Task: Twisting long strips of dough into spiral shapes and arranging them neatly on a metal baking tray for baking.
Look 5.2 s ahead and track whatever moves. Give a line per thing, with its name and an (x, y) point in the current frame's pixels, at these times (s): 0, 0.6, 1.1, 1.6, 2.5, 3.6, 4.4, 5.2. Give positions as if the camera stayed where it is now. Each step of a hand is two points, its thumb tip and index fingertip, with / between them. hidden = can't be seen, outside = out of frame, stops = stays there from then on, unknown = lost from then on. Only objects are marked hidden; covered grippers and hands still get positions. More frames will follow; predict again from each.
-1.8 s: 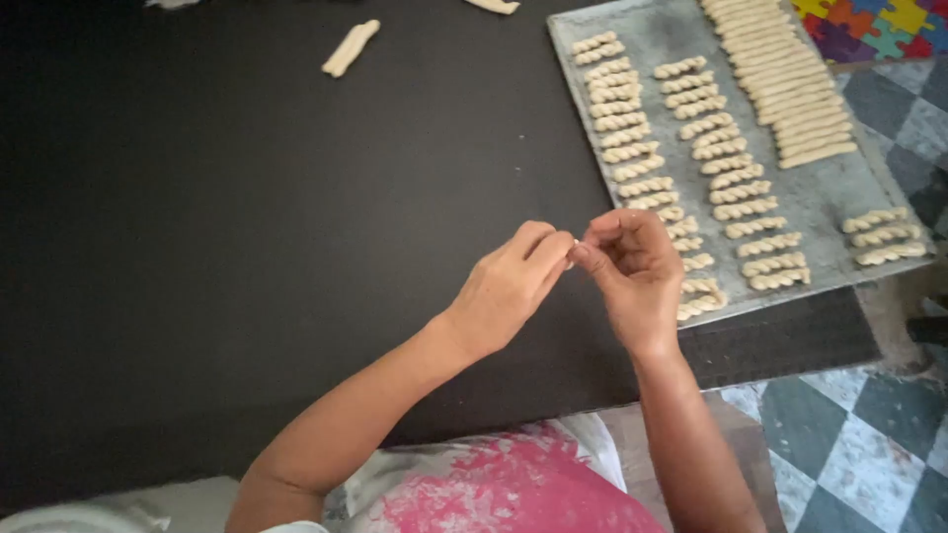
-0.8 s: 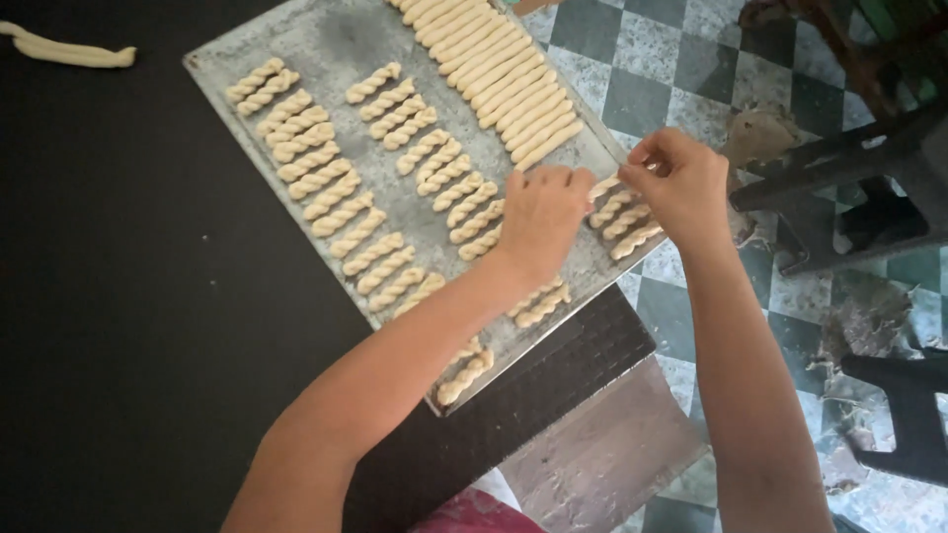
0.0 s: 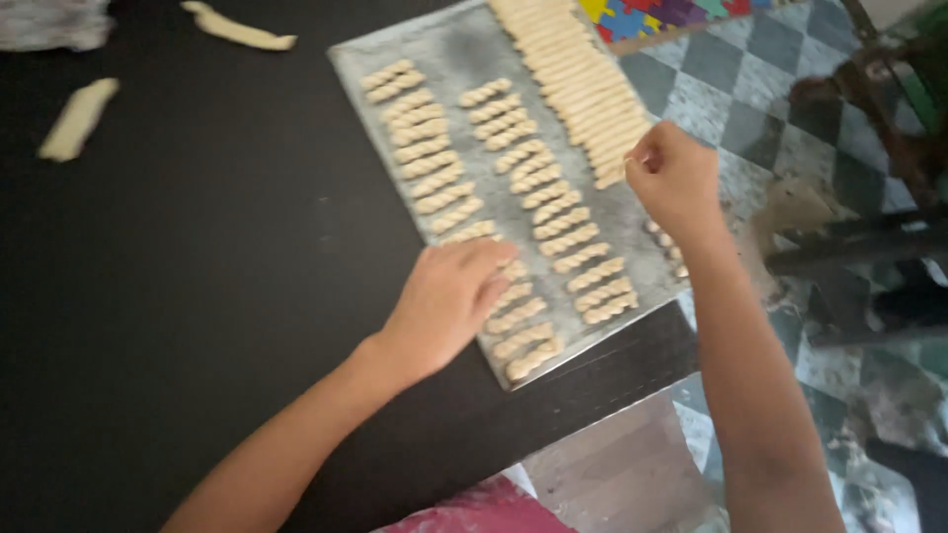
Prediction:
pale dough strip: (625, 167) (271, 404) (141, 418) (165, 369) (150, 401) (271, 385) (282, 312) (247, 387)
left hand: (504, 279)/(514, 253) (161, 462)/(182, 441) outside outside (175, 333)/(195, 339) (202, 321)/(172, 257) (171, 274)/(195, 247) (157, 394)/(160, 362)
right hand: (633, 165)/(640, 158) (387, 353)/(396, 332) (375, 321)/(365, 322) (400, 268)/(405, 265) (298, 341)/(295, 314) (375, 394)/(370, 362) (375, 347)/(367, 322) (363, 366)/(357, 330)

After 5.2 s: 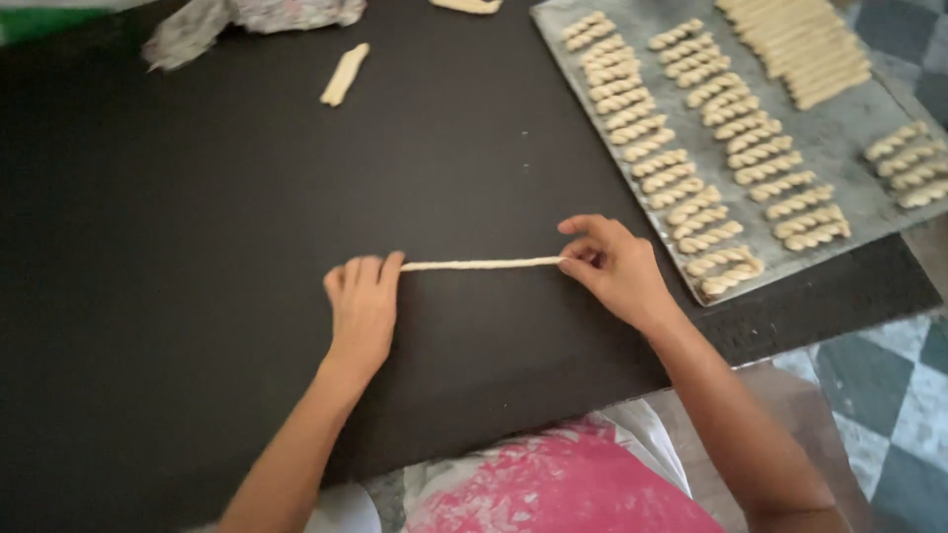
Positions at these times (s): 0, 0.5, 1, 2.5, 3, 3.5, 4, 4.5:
pale dough strip: (481, 264) (496, 252) (539, 247) (889, 114) (880, 118) (871, 121) stops
pale dough strip: (831, 87) (831, 87) (831, 87) (831, 87) (817, 95) (559, 205) (375, 287) (408, 254)
left hand: (395, 279)/(398, 254) (493, 249)/(498, 243) (531, 248)/(528, 243) (868, 130)/(852, 122) (738, 134)/(746, 113) (529, 226)/(531, 212) (190, 360)/(189, 350) (271, 279)/(286, 274)
right hand: (563, 266)/(563, 232) (514, 242)/(511, 194) (538, 259)/(557, 236) (900, 107)/(907, 101) (835, 89)/(848, 88) (597, 188)/(596, 167) (592, 178)/(594, 181) (550, 198)/(553, 202)

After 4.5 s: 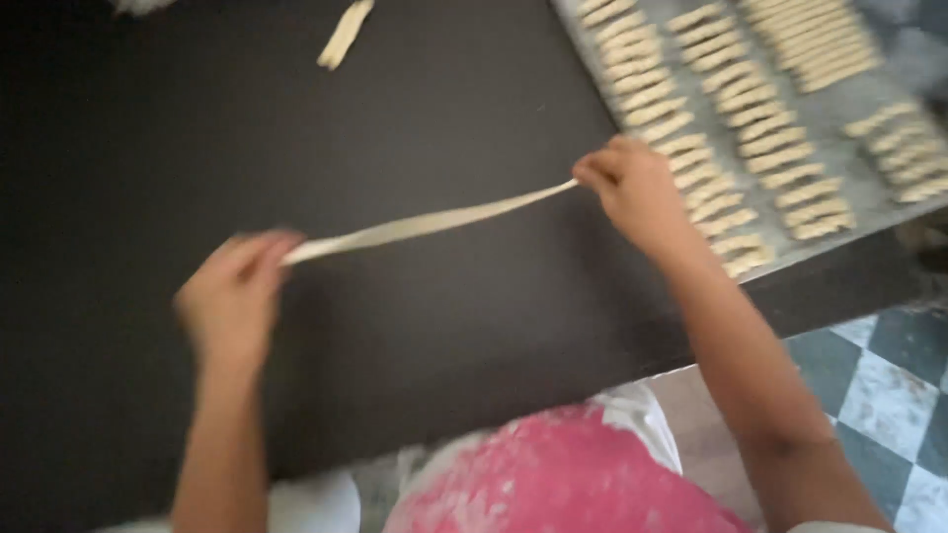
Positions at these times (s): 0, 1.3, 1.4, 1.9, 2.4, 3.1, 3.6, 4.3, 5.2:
pale dough strip: (430, 224) (522, 219) (512, 221) (535, 244) (540, 240) (562, 216) (504, 259) (610, 218) (811, 183)
left hand: (282, 245)/(297, 240) (411, 199)/(417, 190) (388, 187)/(409, 181) (458, 195)/(441, 136) (418, 219)/(424, 199) (473, 170)/(462, 116) (425, 254)/(430, 231) (582, 225)/(581, 213) (696, 217)/(706, 204)
right hand: (577, 172)/(578, 176) (630, 241)/(630, 232) (621, 246)/(623, 231) (604, 281)/(611, 235) (618, 282)/(623, 255) (628, 247)/(638, 207) (574, 246)/(570, 213) (591, 221)/(597, 173) (771, 205)/(770, 193)

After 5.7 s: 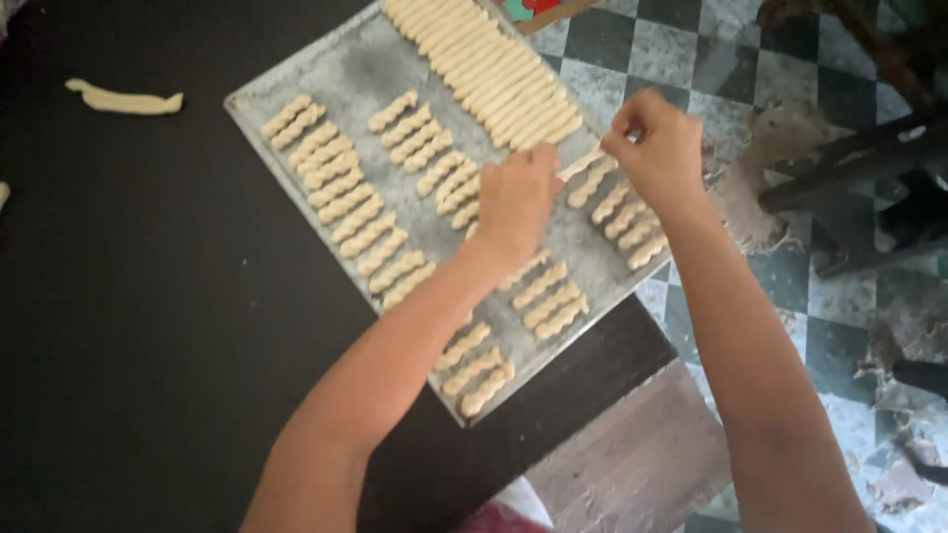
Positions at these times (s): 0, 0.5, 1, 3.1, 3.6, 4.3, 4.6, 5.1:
pale dough strip: (581, 164) (586, 155) (581, 155) (585, 186) stops
pale dough strip: (551, 136) (551, 136) (551, 136) outside (229, 450) outside outside (262, 453)
left hand: (558, 181)/(551, 168) (575, 209)/(572, 186) (569, 205)/(566, 200) unknown
right hand: (610, 135)/(623, 136) (604, 167)/(603, 154) (626, 168)/(624, 157) (292, 435)/(298, 416) (342, 369)/(341, 363) outside outside (329, 436)/(306, 408)

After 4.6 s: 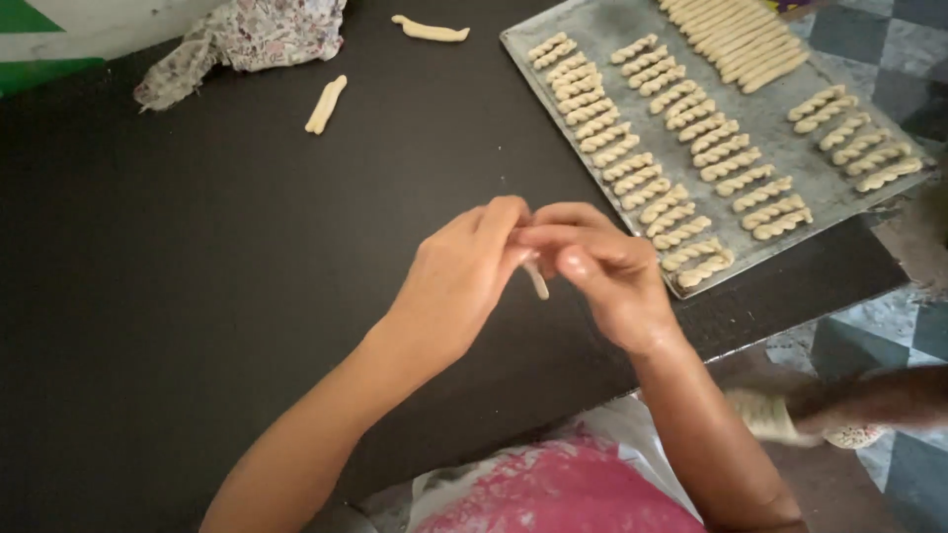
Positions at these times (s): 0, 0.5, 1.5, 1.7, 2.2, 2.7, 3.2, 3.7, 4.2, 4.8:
pale dough strip: (535, 275) (530, 225) (500, 309) (489, 355) (482, 241) (484, 268) (459, 282) (506, 252) (583, 221) (771, 96)
left hand: (534, 252)/(521, 232) (501, 197)/(494, 188) (438, 307)/(422, 249) (395, 368)/(395, 340) (418, 213)/(417, 187) (423, 268)/(407, 224) (426, 274)/(431, 268) (510, 260)/(508, 246) (573, 241)/(578, 230) (735, 124)/(721, 125)
right hand: (560, 250)/(533, 234) (558, 247)/(540, 230) (586, 329)/(593, 285) (579, 372)/(576, 340) (555, 275)/(551, 236) (580, 281)/(581, 237) (499, 269)/(488, 236) (520, 257)/(524, 213) (581, 226)/(580, 208) (800, 90)/(815, 75)

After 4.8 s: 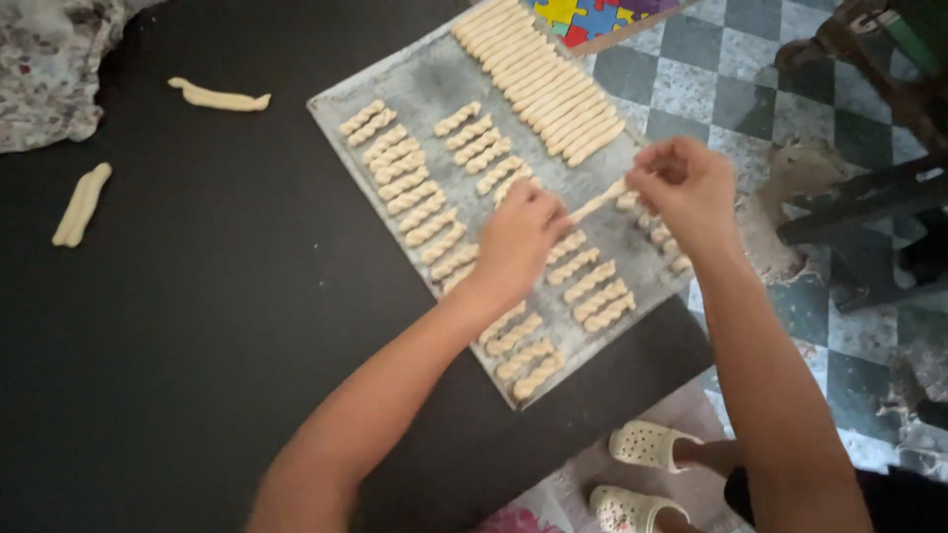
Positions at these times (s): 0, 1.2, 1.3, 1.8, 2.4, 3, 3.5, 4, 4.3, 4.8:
pale dough strip: (595, 144) (532, 176) (456, 236) (259, 454) (158, 464) (199, 486) (266, 430) (295, 400) (299, 396) outside
left hand: (572, 218)/(560, 216) (402, 274)/(402, 241) (359, 286)/(371, 251) outside outside (179, 465)/(159, 437) (168, 465)/(190, 456) (147, 425)/(163, 398) (203, 320)/(165, 284) outside
right hand: (629, 180)/(640, 165) (543, 170)/(540, 151) (482, 218)/(476, 199) (374, 397)/(371, 387) (368, 339)/(368, 338) (174, 447)/(173, 433) (299, 431)/(287, 412) (403, 403)/(403, 375) (386, 429)/(365, 389) (410, 528)/(396, 502)

